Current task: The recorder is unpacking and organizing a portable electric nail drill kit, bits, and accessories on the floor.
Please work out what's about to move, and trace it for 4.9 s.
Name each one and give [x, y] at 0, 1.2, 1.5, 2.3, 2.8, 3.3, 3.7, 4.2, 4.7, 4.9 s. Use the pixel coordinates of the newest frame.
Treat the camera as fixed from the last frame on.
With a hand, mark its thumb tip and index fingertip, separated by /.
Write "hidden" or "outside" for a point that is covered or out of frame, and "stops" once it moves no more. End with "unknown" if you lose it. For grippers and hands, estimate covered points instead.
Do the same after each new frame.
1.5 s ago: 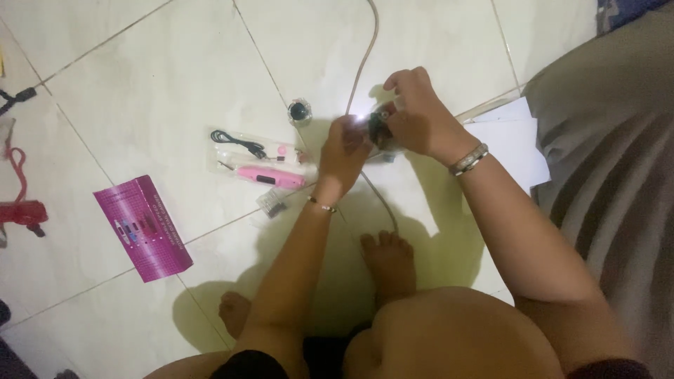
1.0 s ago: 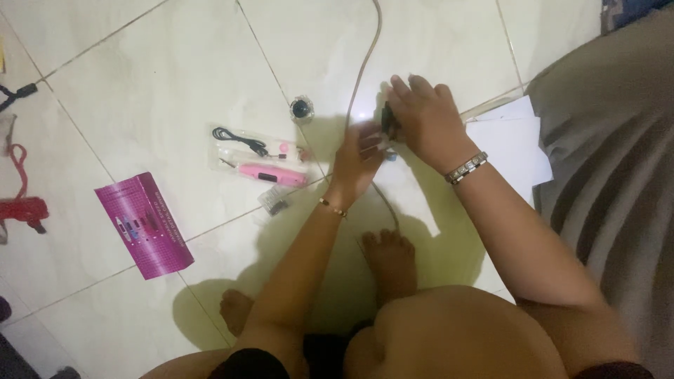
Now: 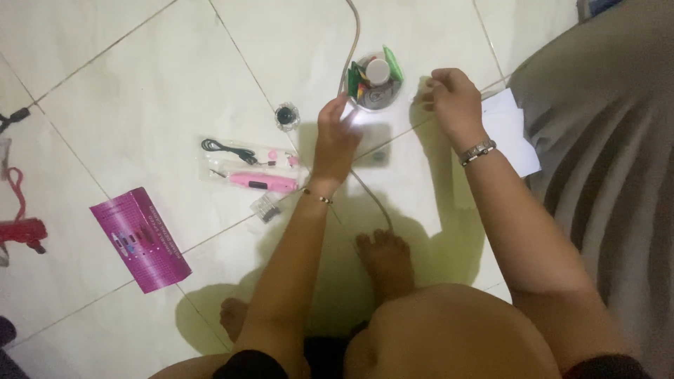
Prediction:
pink cardboard product box: [139, 240] [139, 240] [139, 240] [139, 240] [139, 240] [118, 139] [106, 138] [37, 165] [39, 184] [77, 178]
clear tray with pink nail drill and cable: [250, 166] [250, 166] [250, 166] [250, 166] [281, 108] [286, 116] [264, 108] stops
small blue round piece: [377, 157] [354, 143] [337, 150] hidden hidden [324, 222] stops
left hand: [359, 133]/[343, 99] [356, 151]/[354, 139] [349, 155]/[342, 142] [234, 182]/[224, 178] [287, 188]/[270, 173] [195, 148]/[100, 137] [206, 160]/[130, 119] [129, 122]/[184, 106] [155, 143]/[193, 121] [157, 143]/[185, 120]
right hand: [436, 84]/[431, 74] [398, 98]/[392, 115] [354, 138]/[350, 156] [353, 194]/[351, 194] [309, 187]/[288, 149] [314, 158]/[315, 104] [304, 144]/[305, 91] [252, 170]/[245, 141] [247, 161]/[252, 121] [249, 161]/[262, 139]

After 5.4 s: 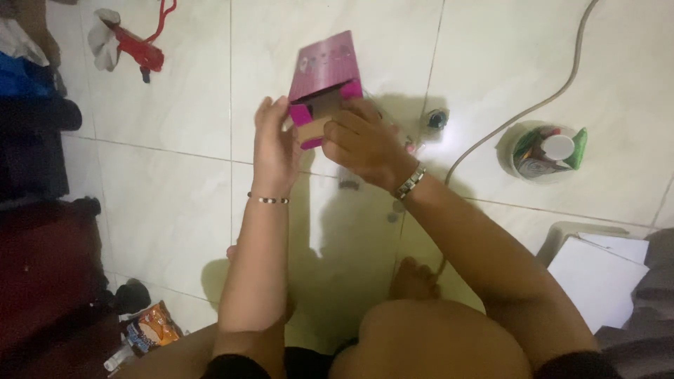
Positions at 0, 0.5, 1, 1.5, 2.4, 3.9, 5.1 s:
pink cardboard product box: [324, 84] [355, 71] [361, 75] [341, 71] [274, 73] [237, 98] [323, 176]
clear tray with pink nail drill and cable: [348, 103] [348, 103] [348, 103] [374, 142] [345, 144] [333, 126] [430, 189]
left hand: [273, 100]/[285, 91] [324, 118]/[322, 85] [312, 103]/[330, 82] [342, 113]/[315, 84] [289, 125]/[285, 104] [310, 137]/[314, 120] [394, 177]/[438, 124]
right hand: [330, 149]/[332, 149] [364, 134]/[366, 134] [361, 136]/[372, 122] [362, 171]/[377, 126] [373, 174]/[369, 135] [363, 161]/[361, 119] [419, 201]/[434, 133]

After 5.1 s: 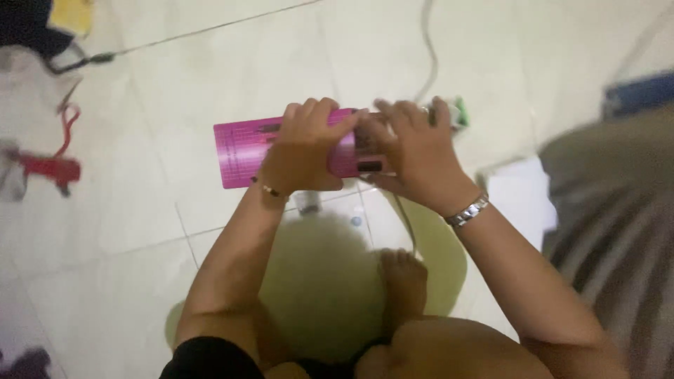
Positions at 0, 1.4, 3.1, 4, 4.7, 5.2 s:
pink cardboard product box: [286, 149] outside [496, 198] [254, 58] [113, 98] [170, 138]
clear tray with pink nail drill and cable: [369, 147] outside [507, 221] [358, 91] [193, 67] [251, 109]
left hand: [343, 174]/[364, 119] [531, 367]/outside [451, 203]/[531, 208] [289, 124]/[358, 48] [182, 115]/[157, 39] [239, 150]/[227, 92]
right hand: [369, 185]/[363, 125] outside [294, 218]/[318, 214] [265, 318]/[283, 292] [360, 242]/[377, 224] [318, 129]/[327, 120]

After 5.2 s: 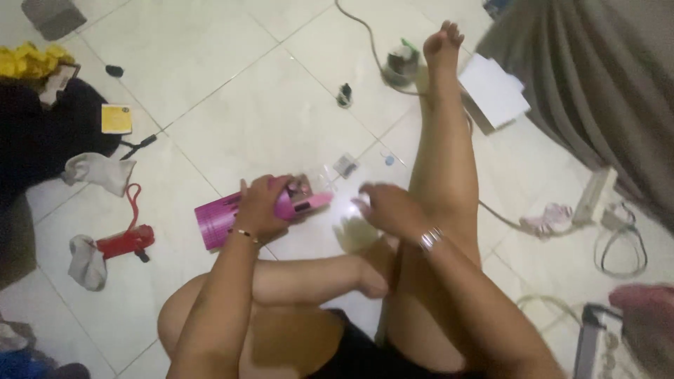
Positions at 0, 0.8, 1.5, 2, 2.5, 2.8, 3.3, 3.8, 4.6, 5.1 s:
pink cardboard product box: [242, 214] [255, 205] [269, 201] [283, 205] [282, 214] [281, 213] [289, 226] [289, 230] [282, 234] [283, 232]
clear tray with pink nail drill and cable: [306, 193] [321, 186] [331, 193] [341, 207] hidden hidden hidden hidden hidden hidden
small clear case of drill bits: [345, 165] [353, 159] [327, 163] [332, 179] hidden hidden hidden hidden hidden hidden
left hand: [294, 225]/[289, 179] [305, 219]/[303, 171] [321, 219]/[319, 171] [324, 221]/[332, 177] [328, 218]/[340, 176] [329, 210]/[328, 172] [314, 181]/[314, 188] [315, 183]/[316, 188] [320, 212]/[309, 186] [319, 231]/[315, 187]
right hand: [358, 210]/[365, 200] [365, 180]/[373, 168] [348, 192]/[352, 173] [346, 193]/[346, 188] [341, 198]/[338, 199] [340, 197]/[335, 194] [340, 205]/[337, 202] [338, 212]/[332, 197] [333, 209]/[329, 212] [333, 211]/[327, 220]

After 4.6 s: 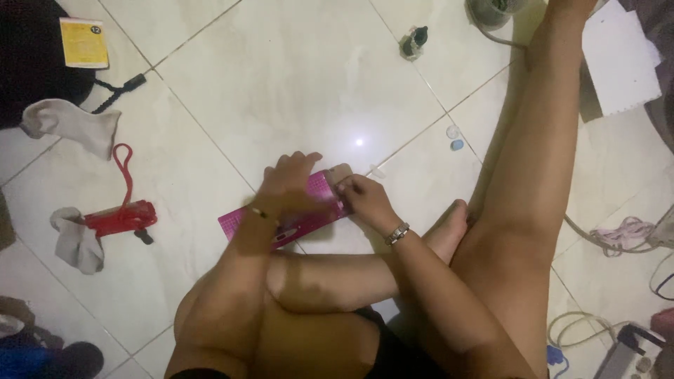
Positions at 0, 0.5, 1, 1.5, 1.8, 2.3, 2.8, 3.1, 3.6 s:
pink cardboard product box: [284, 213] [285, 209] [281, 195] [286, 197] [287, 197] [287, 191] [283, 191] [284, 193] [290, 196]
left hand: [332, 198]/[321, 161] [325, 211]/[327, 162] [335, 195]/[317, 143] [331, 208]/[328, 153] [333, 208]/[330, 152] [337, 201]/[331, 150] [333, 202]/[327, 149] [336, 202]/[330, 150] [344, 205]/[350, 159]
right hand: [344, 187]/[338, 188] [343, 189]/[334, 197] [337, 187]/[339, 174] [359, 172]/[351, 169] [348, 175]/[346, 164] [342, 178]/[344, 161] [348, 176]/[341, 163] [344, 180]/[338, 165] [351, 171]/[346, 155]

